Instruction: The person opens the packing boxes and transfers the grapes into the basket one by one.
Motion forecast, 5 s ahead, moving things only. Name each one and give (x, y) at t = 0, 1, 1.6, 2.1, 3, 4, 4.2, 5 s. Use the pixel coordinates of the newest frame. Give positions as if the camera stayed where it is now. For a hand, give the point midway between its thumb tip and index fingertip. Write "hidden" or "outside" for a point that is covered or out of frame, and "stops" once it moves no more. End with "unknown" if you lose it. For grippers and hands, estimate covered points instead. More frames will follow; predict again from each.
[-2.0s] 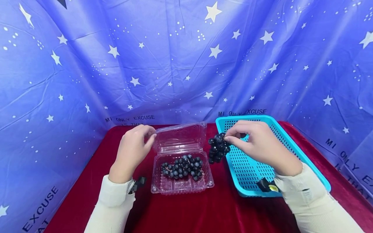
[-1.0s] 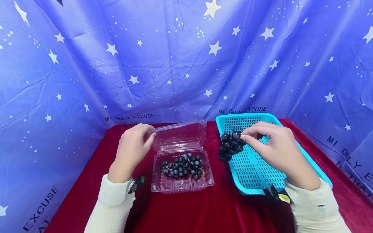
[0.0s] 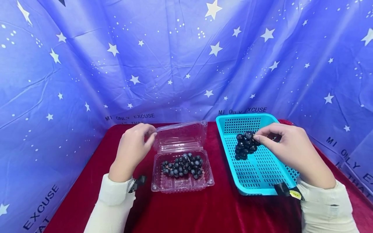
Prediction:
small bunch of black grapes: (246, 145) (250, 159) (255, 163) (260, 163) (265, 164) (264, 165) (260, 162) (260, 162)
right hand: (260, 138) (260, 152) (264, 157) (271, 158) (281, 157) (285, 156) (285, 156) (281, 154)

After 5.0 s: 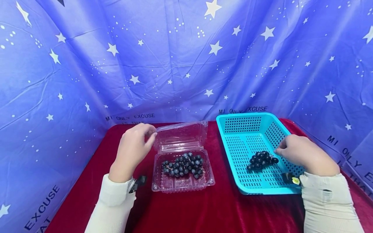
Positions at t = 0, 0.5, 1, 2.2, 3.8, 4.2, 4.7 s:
right hand: (282, 153) (277, 151) (266, 148) (241, 143) (214, 156) (210, 161) (208, 163)

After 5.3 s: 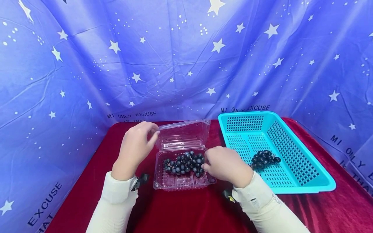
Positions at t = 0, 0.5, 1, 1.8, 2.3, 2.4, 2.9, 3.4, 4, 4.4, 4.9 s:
right hand: (211, 167) (208, 173) (207, 174) (204, 176) (203, 170) stops

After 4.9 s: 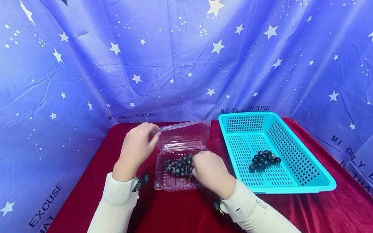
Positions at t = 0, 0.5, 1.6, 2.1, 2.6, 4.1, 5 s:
larger bunch of dark purple grapes: (185, 166) (185, 167) (185, 167) (187, 167) (191, 165) (202, 157) (210, 150)
right hand: (203, 170) (203, 166) (201, 161) (200, 157) (202, 154) (214, 143) (222, 136)

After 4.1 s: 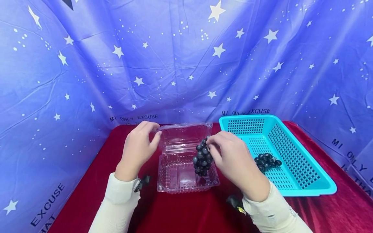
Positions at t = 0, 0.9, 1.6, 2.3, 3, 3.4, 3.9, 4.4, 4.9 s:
larger bunch of dark purple grapes: (203, 158) (210, 152) (217, 148) (227, 143) (239, 140) (246, 139) (252, 141) (255, 146) (257, 149)
right hand: (214, 145) (222, 138) (232, 132) (244, 127) (259, 122) (267, 120) (272, 121) (274, 125) (274, 129)

